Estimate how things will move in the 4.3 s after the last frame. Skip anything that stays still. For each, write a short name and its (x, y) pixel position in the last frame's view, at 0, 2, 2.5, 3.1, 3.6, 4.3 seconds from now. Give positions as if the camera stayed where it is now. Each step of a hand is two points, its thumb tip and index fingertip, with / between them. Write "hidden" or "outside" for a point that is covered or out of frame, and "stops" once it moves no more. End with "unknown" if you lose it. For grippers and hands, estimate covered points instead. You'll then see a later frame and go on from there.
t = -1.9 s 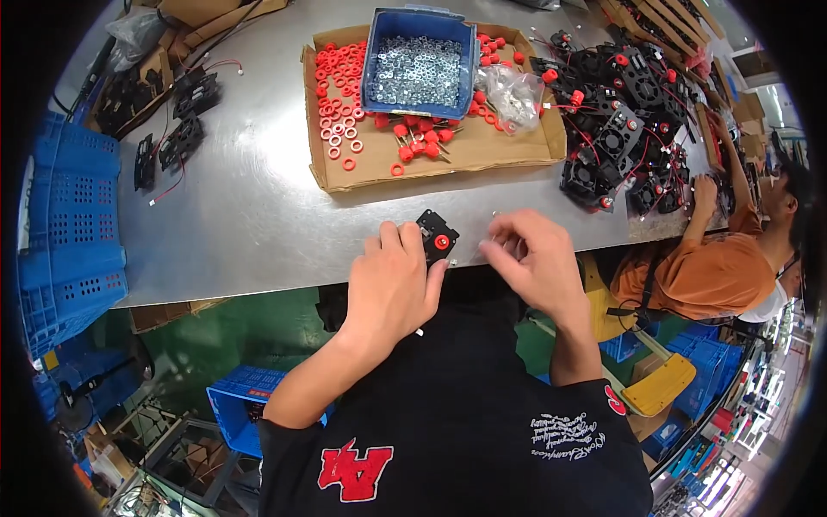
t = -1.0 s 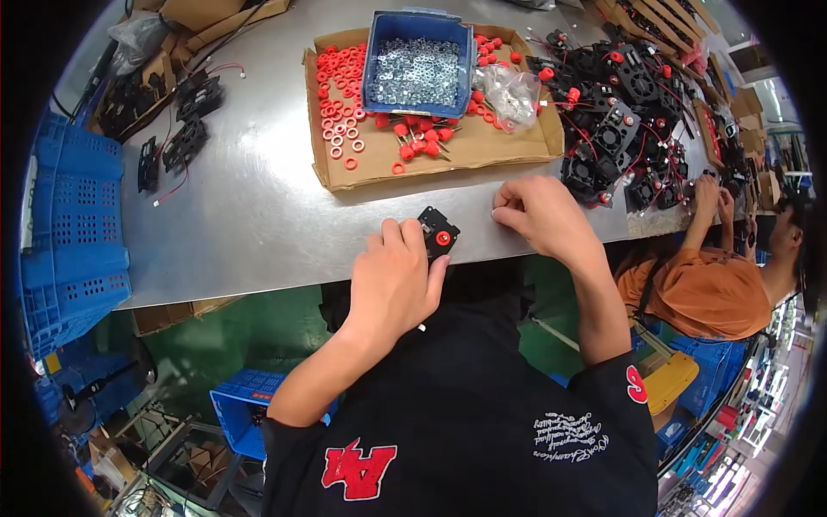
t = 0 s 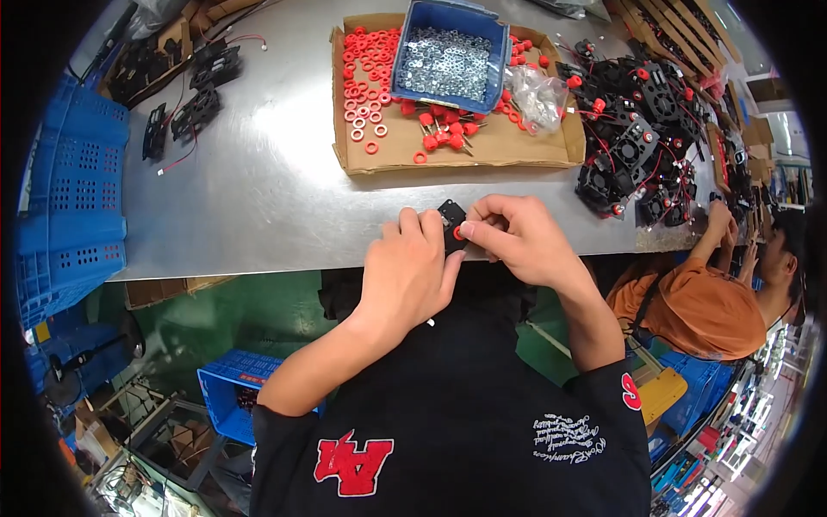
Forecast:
black fan assembly with red wire: (450, 226) (454, 226) (455, 224) (659, 115) hidden hidden
black fan assembly with red wire: (195, 114) (195, 114) (195, 114) (195, 114) (199, 109) (385, 230)
left hand: (457, 254)/(426, 233) (456, 257)/(431, 231) (458, 252)/(428, 230) (459, 261)/(441, 224) (219, 105)/(188, 95) (361, 225)/(355, 193)
right hand: (467, 229)/(475, 234) (471, 256)/(475, 239) (489, 244)/(497, 228) (646, 110)/(669, 103) (534, 216)/(568, 193) (421, 255)/(410, 226)

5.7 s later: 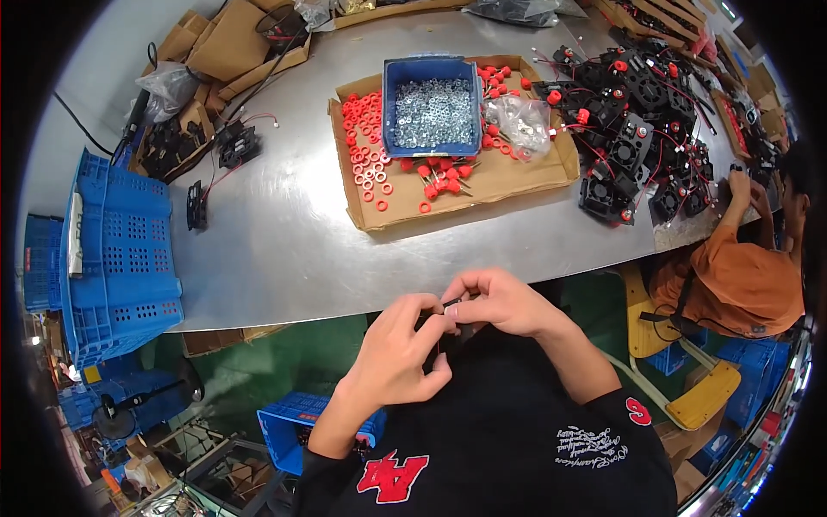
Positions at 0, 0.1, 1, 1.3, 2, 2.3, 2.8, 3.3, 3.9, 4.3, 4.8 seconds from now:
black fan assembly with red wire: (446, 326) (445, 329) (426, 365) (427, 350) (409, 324) (426, 325) (410, 346) (397, 349) (399, 360) (407, 322) (394, 355)
red knob with metal screw: hidden hidden hidden hidden hidden (466, 167) (415, 302) (374, 313) (385, 308) (396, 275) (391, 306)
left hand: (445, 354)/(450, 328) (441, 356)/(448, 330) (409, 303)/(348, 266) (389, 298)/(343, 305) (429, 339)/(413, 300) (422, 325)/(429, 308) (406, 304)/(407, 282) (375, 308)/(378, 284) (390, 312)/(399, 294) (395, 275)/(410, 265) (388, 308)/(406, 293)
right hand: (450, 311)/(445, 307) (449, 312)/(445, 308) (453, 346)/(443, 332) (443, 332)/(436, 321) (446, 201)/(458, 190) (455, 175)/(463, 163) (426, 299)/(418, 289) (386, 175)/(381, 170) (393, 188)/(393, 179) (455, 216)/(449, 204) (404, 176)/(403, 164)

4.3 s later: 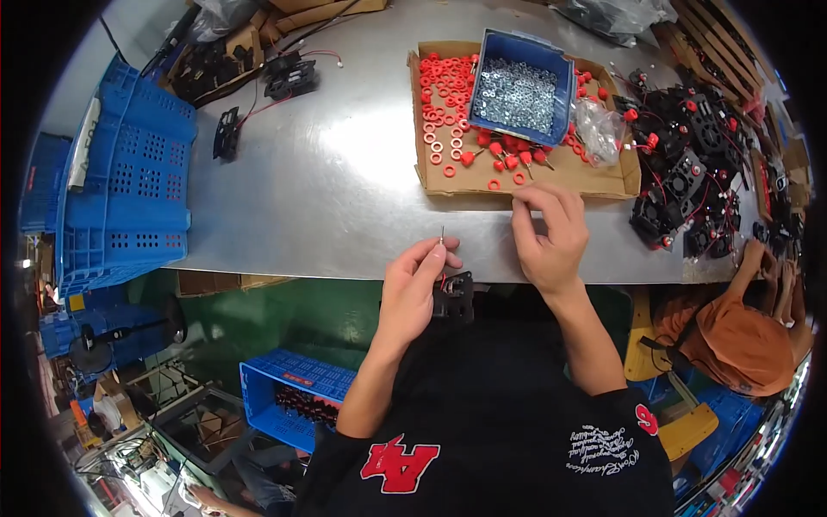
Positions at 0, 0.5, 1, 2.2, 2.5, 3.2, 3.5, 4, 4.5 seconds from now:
black fan assembly with red wire: (452, 297) (431, 330) (436, 336) (479, 322) (487, 286) (487, 299) (486, 280) (493, 261) (491, 253)
red knob with metal screw: (441, 247) (429, 279) (441, 284) (488, 268) (530, 266) (501, 277) (500, 275) (503, 260) (499, 254)
left hand: (442, 246)/(455, 240) (428, 280)/(445, 267) (437, 286)/(455, 271) (472, 271)/(479, 264) (513, 312)/(484, 261) (476, 281)/(498, 283) (485, 278)/(487, 276) (508, 282)/(482, 252) (502, 272)/(472, 261)
right hand: (518, 199)/(517, 186) (472, 147)/(472, 135) (482, 161)/(496, 159) (498, 274)/(489, 254) (538, 275)/(536, 246) (512, 288)/(518, 272) (515, 289)/(513, 270) (523, 269)/(536, 234) (543, 250)/(544, 221)

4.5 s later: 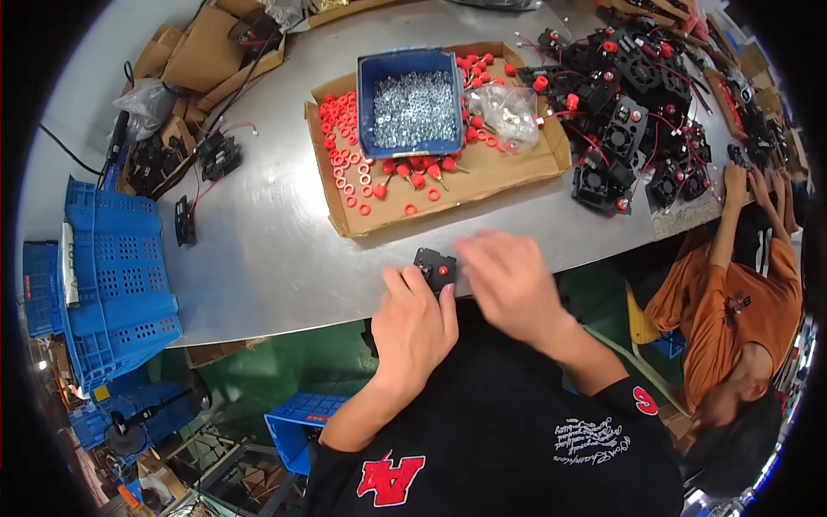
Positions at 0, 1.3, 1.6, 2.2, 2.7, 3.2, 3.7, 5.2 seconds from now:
left hand: (450, 287)/(418, 284) (453, 286)/(419, 275) (455, 288)/(422, 279) (455, 285)/(421, 274) (454, 285)/(417, 265) (452, 288)/(418, 271) stops
right hand: (482, 257)/(471, 230) (470, 262)/(464, 252) (464, 280)/(453, 268) (453, 184)/(447, 172) (440, 111)/(438, 114) (439, 222)/(433, 211) (454, 274)/(460, 261) (439, 187)/(451, 180)

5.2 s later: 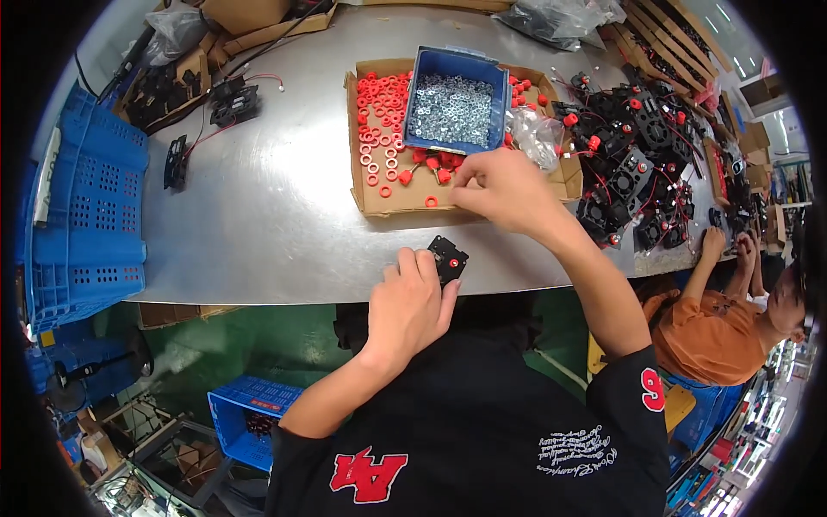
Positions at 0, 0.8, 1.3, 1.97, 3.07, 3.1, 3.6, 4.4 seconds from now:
black fan assembly with red wire: (445, 261) (445, 259) (443, 258) (424, 261) (444, 262) stops
red knob with metal screw: (454, 264) (453, 263) (452, 263) (433, 262) (455, 268) (455, 267) (454, 265) (454, 260)
red plastic ring: (456, 193) (456, 263) (451, 263) (431, 262) (455, 268) (455, 267) (454, 265) (453, 260)
left hand: (455, 282)/(424, 267) (456, 284)/(426, 267) (453, 281)/(423, 266) (436, 279)/(405, 267) (456, 285)/(426, 268) stops
right hand: (463, 188)/(472, 185) (469, 277)/(462, 261) (504, 264)/(492, 256) (487, 257)/(480, 243) (468, 261)/(462, 252) (467, 260)/(462, 252) (457, 248)/(459, 242) (490, 124)/(480, 112)

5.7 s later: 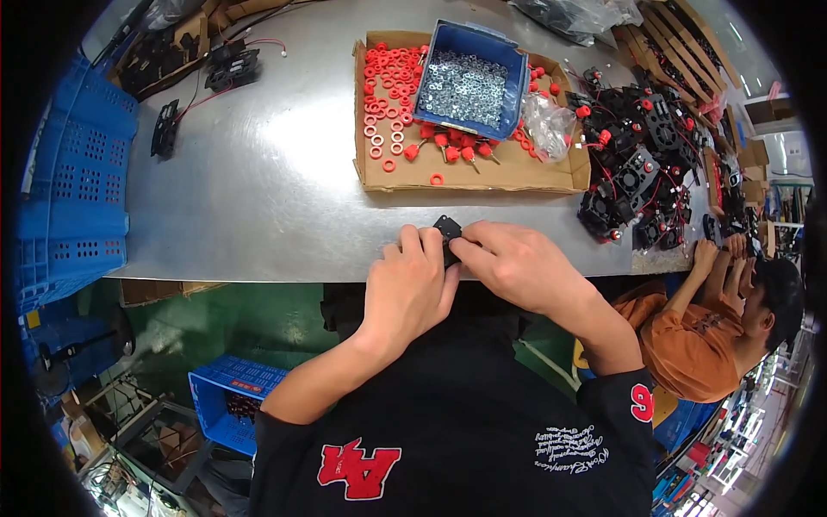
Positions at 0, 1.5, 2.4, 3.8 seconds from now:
black fan assembly with red wire: (447, 240) (433, 239) (440, 239) (639, 108)
left hand: (455, 268)/(426, 250) (446, 266)/(420, 249) (449, 267)/(422, 245) (445, 284)/(419, 242)
right hand: (472, 265)/(474, 254) (455, 249)/(466, 243) (464, 255)/(478, 249) (627, 124)/(657, 98)

